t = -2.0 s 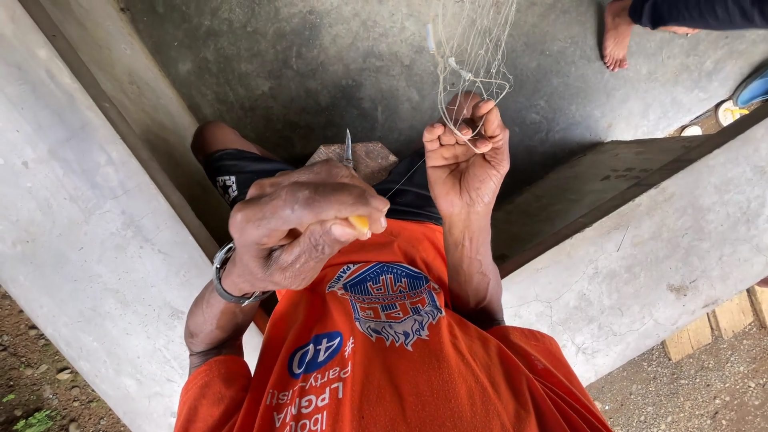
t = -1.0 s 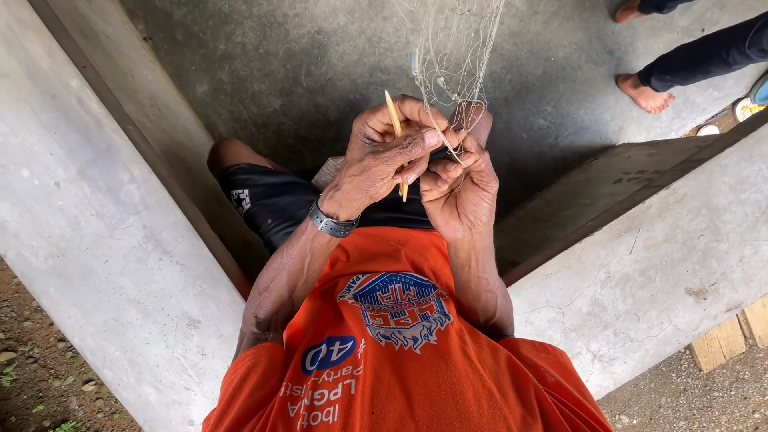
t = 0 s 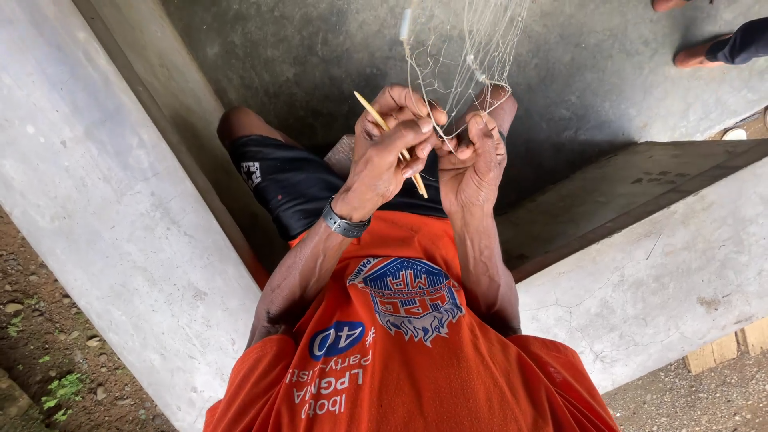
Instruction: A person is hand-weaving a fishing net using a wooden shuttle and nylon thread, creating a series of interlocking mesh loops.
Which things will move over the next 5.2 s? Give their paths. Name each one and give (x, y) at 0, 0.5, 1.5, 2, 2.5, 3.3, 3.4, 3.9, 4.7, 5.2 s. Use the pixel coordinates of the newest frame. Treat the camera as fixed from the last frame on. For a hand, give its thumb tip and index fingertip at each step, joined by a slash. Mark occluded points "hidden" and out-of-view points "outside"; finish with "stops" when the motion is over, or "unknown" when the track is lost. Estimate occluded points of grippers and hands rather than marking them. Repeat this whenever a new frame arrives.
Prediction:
wooden netting shuttle: (391, 143) (384, 136) (384, 159) (377, 159) (380, 163) (397, 183) (434, 175) (385, 116) (457, 131) (529, 324)
nylon fishing net: (462, 66) (461, 51) (446, 72) (432, 71) (441, 65) (485, 69) (483, 67) (478, 66) (484, 51) (526, 58)
left hand: (428, 123)/(423, 108) (425, 144)/(428, 117) (413, 125)/(400, 137) (411, 130)/(392, 139) (419, 139)/(401, 146) (409, 181)/(421, 174) (421, 176)/(438, 166) (431, 145)/(447, 147) (458, 221)/(468, 220) (560, 383)/(557, 376)
right hand: (479, 122)/(471, 122) (461, 124)/(456, 125) (476, 119)/(471, 120) (459, 151)/(453, 134) (455, 139)/(451, 135) (475, 149)/(471, 143) (476, 148)/(472, 141) (466, 160)/(460, 155) (477, 161)/(466, 155) (502, 160)/(501, 151)

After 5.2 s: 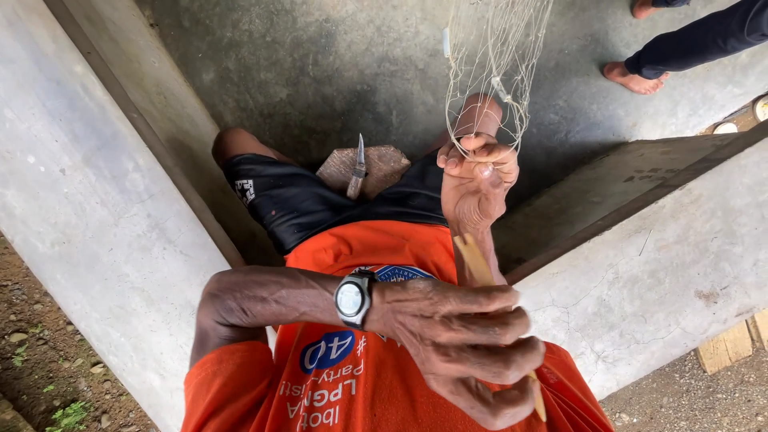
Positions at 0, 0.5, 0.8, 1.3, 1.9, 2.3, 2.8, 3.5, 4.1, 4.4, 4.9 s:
wooden netting shuttle: (502, 322) (624, 314) (380, 176) (327, 133) (367, 195) (343, 128) (350, 91) (469, 321) (347, 278) (297, 316) (318, 243)
nylon fishing net: (494, 70) (478, 71) (471, 70) (471, 74) (517, 47) (461, 58) (429, 54) (476, 52) (484, 54) (472, 50) (464, 53)
left hand: (532, 378)/(529, 371) (600, 290)/(611, 291) (348, 151)/(371, 143) (331, 157)/(331, 135) (372, 187)/(383, 174) (320, 123)/(340, 109) (378, 85)/(401, 90) (480, 330)/(493, 335) (367, 266)/(370, 251) (305, 328)/(315, 306) (327, 247)/(333, 224)
right hand: (481, 167)/(479, 158) (453, 175)/(461, 170) (438, 170)/(448, 169) (448, 155)/(448, 163) (485, 40)/(479, 58) (430, 120)/(431, 134) (399, 164)/(407, 159) (436, 147)/(445, 151) (458, 148)/(468, 149) (450, 145)/(461, 148) (441, 149)/(457, 148)

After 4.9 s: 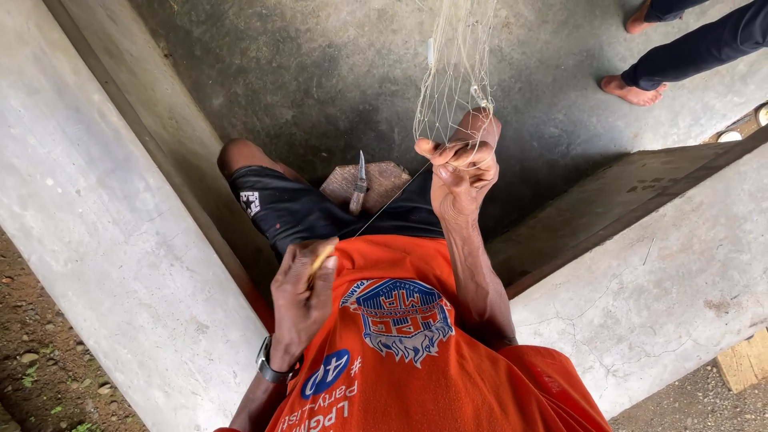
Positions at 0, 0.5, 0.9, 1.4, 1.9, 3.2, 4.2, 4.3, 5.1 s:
wooden netting shuttle: (322, 258) (376, 297) (436, 321) (399, 274) (379, 158) (431, 178) (479, 146) (480, 136) (418, 135)
nylon fishing net: (458, 74) (428, 82) (454, 106) (463, 107) (460, 104) (435, 102) (422, 69) (425, 57) (435, 53)
left hand: (331, 262)/(337, 240) (382, 291)/(399, 282) (439, 321)/(455, 306) (389, 278)/(413, 255) (394, 157)/(415, 160) (463, 213)/(464, 211) (464, 138)/(505, 108) (474, 131)/(514, 100) (429, 136)/(438, 126)
right hand: (440, 165)/(455, 164) (439, 186)/(443, 154) (442, 211)/(459, 187) (477, 177)/(468, 179) (474, 179)/(453, 187) (452, 177)/(445, 191) (427, 163)/(422, 163) (428, 159)/(426, 160) (426, 155)/(416, 171)

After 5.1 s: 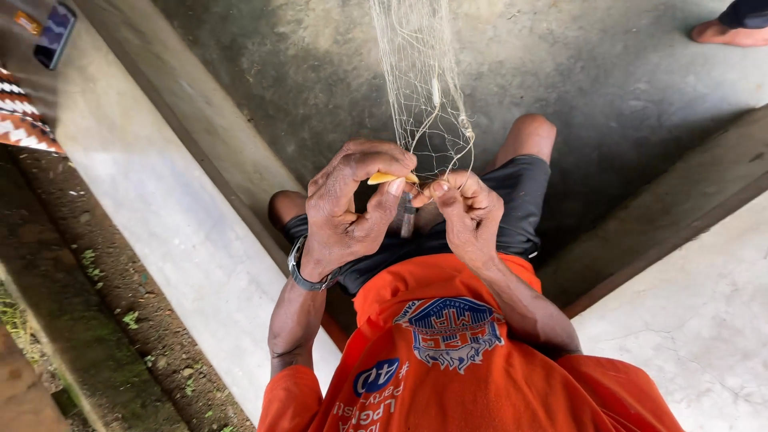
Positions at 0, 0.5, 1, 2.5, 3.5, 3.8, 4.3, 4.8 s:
wooden netting shuttle: (390, 178) (347, 199) (364, 207) (442, 289) (363, 234) (402, 174) (438, 196) (391, 255)
nylon fishing net: (422, 86) (428, 103) (435, 110) (488, 118) (503, 109) (494, 110) (464, 117) (486, 114)
left hand: (402, 176)/(407, 166) (337, 238)/(343, 219) (389, 200)/(406, 196) (468, 291)/(471, 286) (390, 233)/(402, 216) (409, 177)/(439, 178) (475, 202)/(484, 199) (399, 250)/(409, 226)
right hand: (433, 181)/(427, 197) (443, 191)/(434, 199) (455, 190)/(444, 197) (521, 184)/(505, 184) (532, 172)/(518, 179) (530, 172)/(508, 193) (500, 192)/(498, 211) (521, 178)/(501, 191)

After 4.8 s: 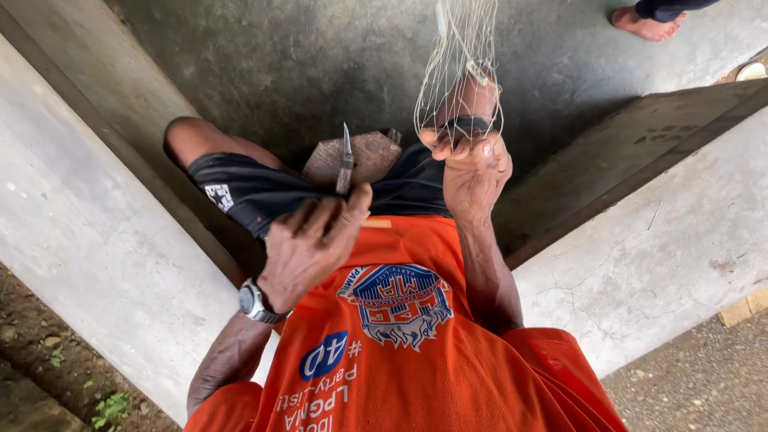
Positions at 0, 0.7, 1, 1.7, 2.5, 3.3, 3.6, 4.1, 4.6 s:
wooden netting shuttle: (342, 222) (450, 323) (341, 185) (432, 148) (375, 131) (318, 189) (375, 270) (437, 313) (425, 281)
nylon fishing net: (462, 66) (482, 67) (484, 60) (453, 63) (465, 77) (471, 79) (484, 73) (480, 79) (503, 79)
left hand: (351, 216)/(366, 190) (453, 327)/(479, 303) (389, 170)/(386, 175) (463, 161)/(473, 160) (397, 127)/(424, 127) (312, 200)/(326, 183) (371, 255)/(385, 251) (442, 310)/(470, 300) (423, 278)/(450, 241)
right hand: (489, 145)/(465, 157) (461, 166)/(462, 156) (499, 144)/(483, 149) (490, 146)/(472, 164) (490, 156)/(469, 170) (499, 140)/(476, 152) (511, 132)/(486, 146) (483, 166)/(485, 156) (522, 158)/(505, 162)

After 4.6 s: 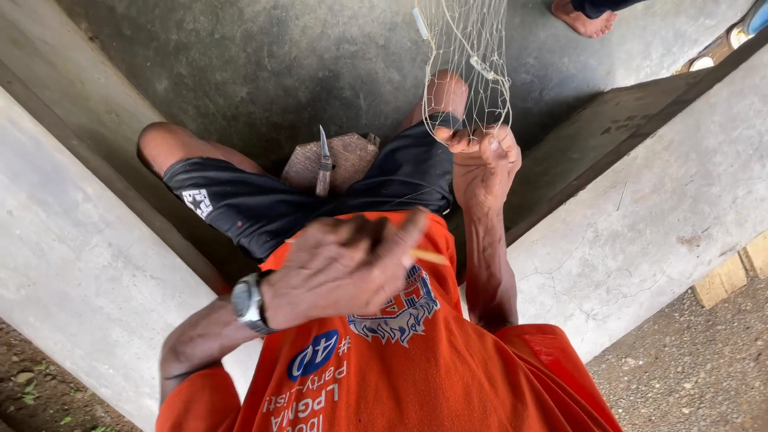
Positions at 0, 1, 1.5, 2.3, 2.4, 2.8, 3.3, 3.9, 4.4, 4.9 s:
wooden netting shuttle: (402, 251) (393, 88) (468, 271) (388, 220) (370, 181) (384, 147) stops
nylon fishing net: (468, 66) (458, 60) (428, 65) (459, 64) (470, 60) (433, 78) (316, 98) (457, 69) (473, 64) (471, 70)
small knife: (325, 162) (325, 162) (325, 162) (325, 162) (325, 162) (320, 148) (274, 187) (348, 165) (410, 163) (430, 166)
left hand: (403, 258)/(427, 220) (417, 93)/(436, 104) (450, 257)/(480, 254) (385, 217)/(395, 207) (370, 189)/(377, 181) (336, 159)/(323, 153) (286, 204)/(286, 198) (365, 171)/(387, 175) (424, 171)/(430, 171) (436, 170)/(435, 177)
right hand: (492, 142)/(477, 147) (494, 132)/(470, 155) (472, 127)/(449, 145) (458, 134)/(454, 126) (463, 132)/(464, 126) (425, 159)/(427, 159) (298, 187)/(296, 191) (443, 166)/(440, 164) (476, 174)/(471, 156) (464, 177)/(463, 161)

